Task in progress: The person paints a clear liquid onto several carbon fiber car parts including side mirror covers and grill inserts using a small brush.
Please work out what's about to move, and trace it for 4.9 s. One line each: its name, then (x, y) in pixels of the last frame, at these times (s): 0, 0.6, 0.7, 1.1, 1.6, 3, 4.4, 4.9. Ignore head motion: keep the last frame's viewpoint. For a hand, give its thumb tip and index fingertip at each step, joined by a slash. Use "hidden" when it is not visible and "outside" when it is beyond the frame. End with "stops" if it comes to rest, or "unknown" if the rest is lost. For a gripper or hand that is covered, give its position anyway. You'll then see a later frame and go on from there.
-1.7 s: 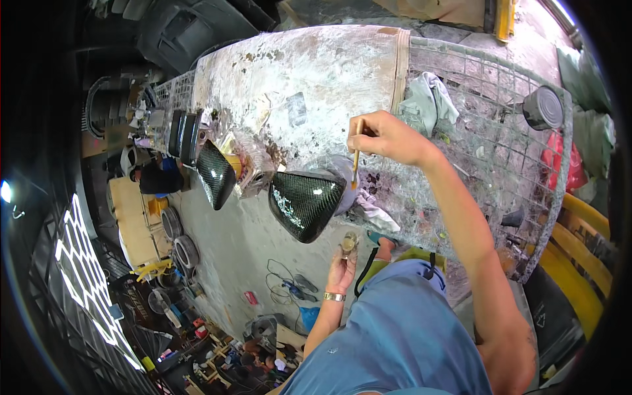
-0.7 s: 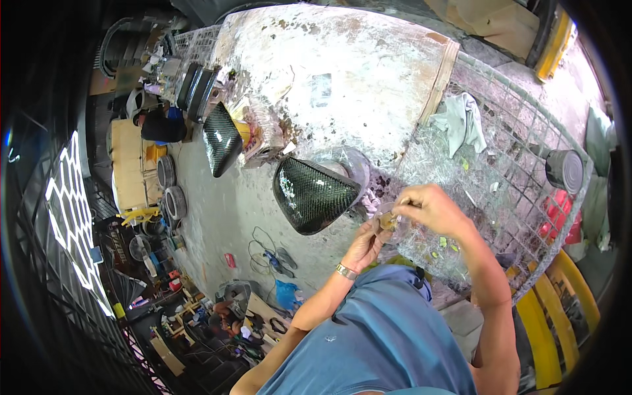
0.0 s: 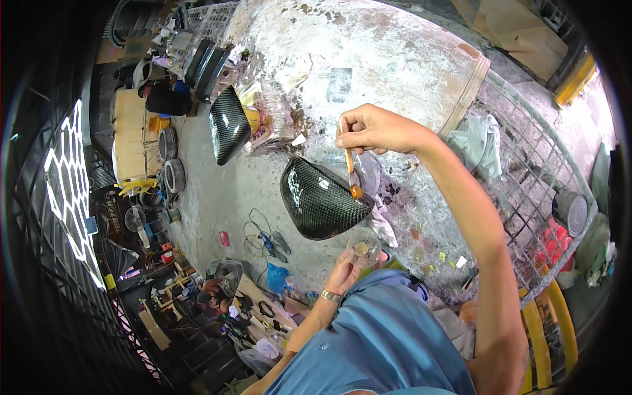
small wooden paintbrush with orange bristles: (350, 160) (315, 143) (311, 138) (321, 136) (393, 193) (419, 198) (313, 180) (240, 183)
clear plastic cup: (363, 248) (354, 254) (354, 255) (353, 253) (351, 247) (337, 247) (277, 185) (259, 167)
left hand: (353, 250)/(367, 243) (343, 257)/(351, 251) (342, 258)/(350, 251) (341, 258)/(350, 251) (338, 250)/(347, 245) (325, 248)/(336, 243) (268, 188)/(274, 186) (253, 174)/(257, 173)
right hand: (339, 142)/(355, 145) (303, 128)/(313, 131) (300, 125)/(310, 128) (322, 132)/(325, 134) (403, 193)/(399, 189) (437, 189)/(431, 191) (317, 210)/(330, 191) (242, 193)/(243, 187)

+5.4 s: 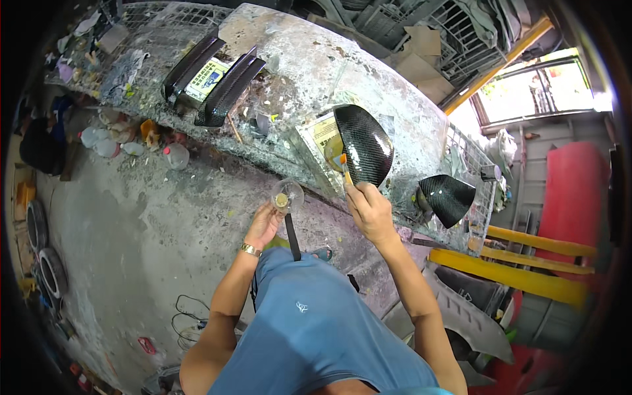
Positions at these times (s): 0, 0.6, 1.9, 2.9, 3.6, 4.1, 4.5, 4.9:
small wooden paintbrush with orange bristles: (348, 178) (355, 194) (355, 199) (431, 231) (451, 220) (448, 216) (472, 217) (472, 185)
clear plastic cup: (285, 197) (286, 193) (280, 193) (368, 218) (374, 216) (370, 206) (359, 210) (374, 245)
left hand: (272, 202)/(278, 199) (273, 199)/(279, 196) (269, 192)/(276, 192) (362, 217)/(365, 217) (370, 211)/(374, 214) (364, 204)/(368, 204) (354, 215)/(360, 213) (371, 252)/(373, 243)
right hand: (353, 197)/(351, 187) (358, 214)/(358, 203) (364, 212)/(361, 205) (435, 238)/(433, 232) (446, 231)/(453, 224) (449, 228)/(452, 220) (478, 219)/(474, 218) (477, 187)/(473, 186)

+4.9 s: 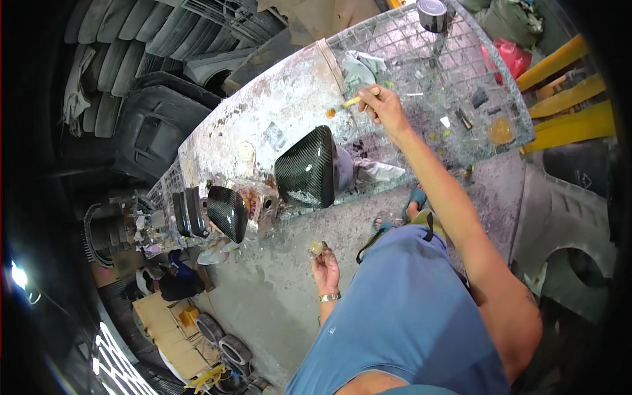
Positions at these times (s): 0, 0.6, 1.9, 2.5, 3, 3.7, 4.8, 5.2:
small wooden paintbrush with orange bristles: (352, 102) (382, 162) (392, 110) (390, 105) (396, 110) (394, 117) (400, 116) (401, 115)
clear plastic cup: (316, 247) (311, 244) (329, 259) (357, 251) (362, 249) stops
left hand: (311, 255)/(315, 245) (309, 253)/(313, 244) (333, 271)/(336, 261) (362, 264)/(362, 252) (369, 262)/(367, 250) stops
right hand: (362, 94)/(359, 98) (404, 155)/(399, 153) (407, 104)/(397, 99) (402, 94)/(395, 94) (408, 100)/(400, 100) (405, 107)/(398, 108) (412, 106)/(404, 106) (412, 105)/(404, 106)

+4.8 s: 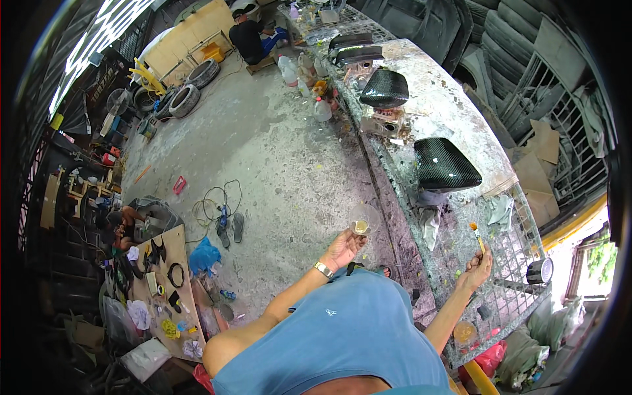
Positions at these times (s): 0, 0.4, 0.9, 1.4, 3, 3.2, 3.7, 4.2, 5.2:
small wooden paintbrush with orange bristles: (481, 243) (481, 243) (480, 241) (477, 233) (458, 208) (442, 205) (441, 211) (424, 212) (429, 207)
clear plastic cup: (363, 221) (363, 222) (362, 225) (348, 223) (339, 206) (343, 202) (344, 202) (345, 203) (360, 203)
left hand: (351, 229)/(361, 227) (352, 228)/(362, 228) (350, 232)/(360, 229) (340, 227)/(350, 224) (332, 205)/(342, 208) (336, 201)/(345, 205) (337, 204)/(343, 207) (339, 202)/(343, 208) (355, 204)/(361, 208)
right hand: (489, 252)/(487, 245) (489, 252)/(487, 246) (489, 250)/(487, 244) (485, 245)/(483, 239) (450, 221)/(457, 215) (433, 216)/(445, 211) (428, 222)/(441, 217) (414, 221)/(426, 215) (421, 218)/(431, 212)

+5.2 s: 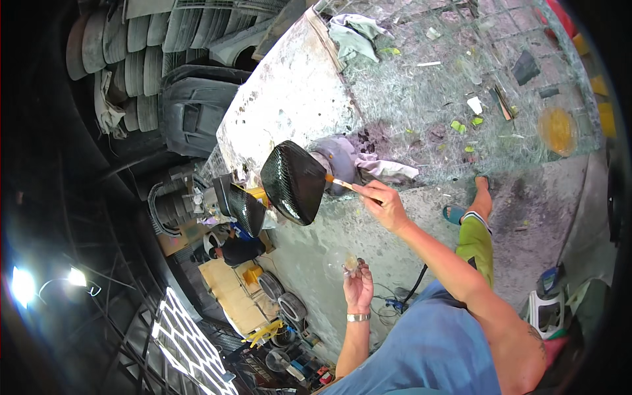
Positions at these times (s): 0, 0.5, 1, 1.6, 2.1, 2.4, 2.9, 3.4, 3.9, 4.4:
small wooden paintbrush with orange bristles: (351, 187) (347, 176) (335, 157) (302, 131) (392, 49) (509, 86) (525, 152) (503, 157) (387, 80) (343, 95)
clear plastic cup: (347, 262) (346, 255) (350, 257) (355, 259) (354, 162) (196, 140) (97, 226) (89, 282) (156, 227) (264, 259)
left hand: (345, 270)/(355, 258) (346, 262)/(356, 248) (347, 264)/(356, 253) (350, 268)/(357, 255) (340, 187)/(347, 166) (216, 153)/(222, 136) (101, 226)/(110, 230) (100, 280)/(103, 284) (175, 241)/(176, 225) (267, 272)/(266, 259)
right hand: (365, 197)/(357, 185) (360, 186)/(351, 175) (344, 151)/(339, 156) (312, 131)/(305, 129) (409, 46)/(403, 37) (538, 98)/(524, 65) (564, 202)/(558, 147) (500, 193)/(512, 115) (401, 86)/(406, 65) (350, 73)/(349, 83)

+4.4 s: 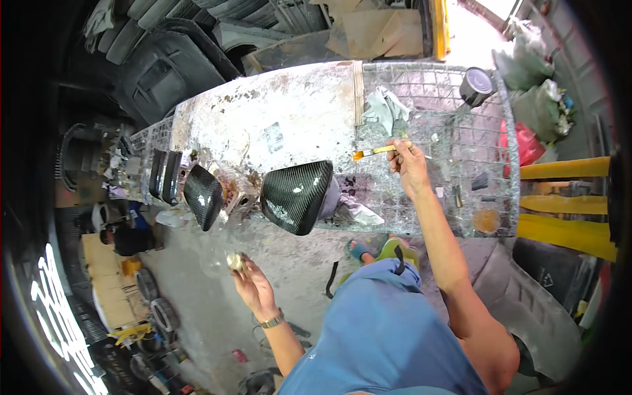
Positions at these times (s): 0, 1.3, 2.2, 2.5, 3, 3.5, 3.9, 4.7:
small wooden paintbrush with orange bristles: (381, 150) (293, 154) (290, 137) (274, 156) (282, 166) (243, 159) (289, 168) (263, 163)
clear plastic cup: (230, 257) (239, 304) (263, 307) (274, 295) (268, 260) (267, 266) (262, 253) (272, 262)
left hand: (231, 271)/(232, 258) (254, 313)/(252, 298) (271, 316)/(270, 304) (277, 306)/(275, 294) (263, 271)/(267, 262) (262, 276)/(269, 269) (258, 265)/(264, 258) (268, 273)/(273, 268)
right hand: (398, 141)/(389, 144) (278, 148)/(291, 149) (272, 133)/(283, 134) (259, 153)/(270, 152) (273, 164)/(284, 160) (237, 157)/(249, 152) (281, 162)/(293, 162) (253, 161)/(261, 158)

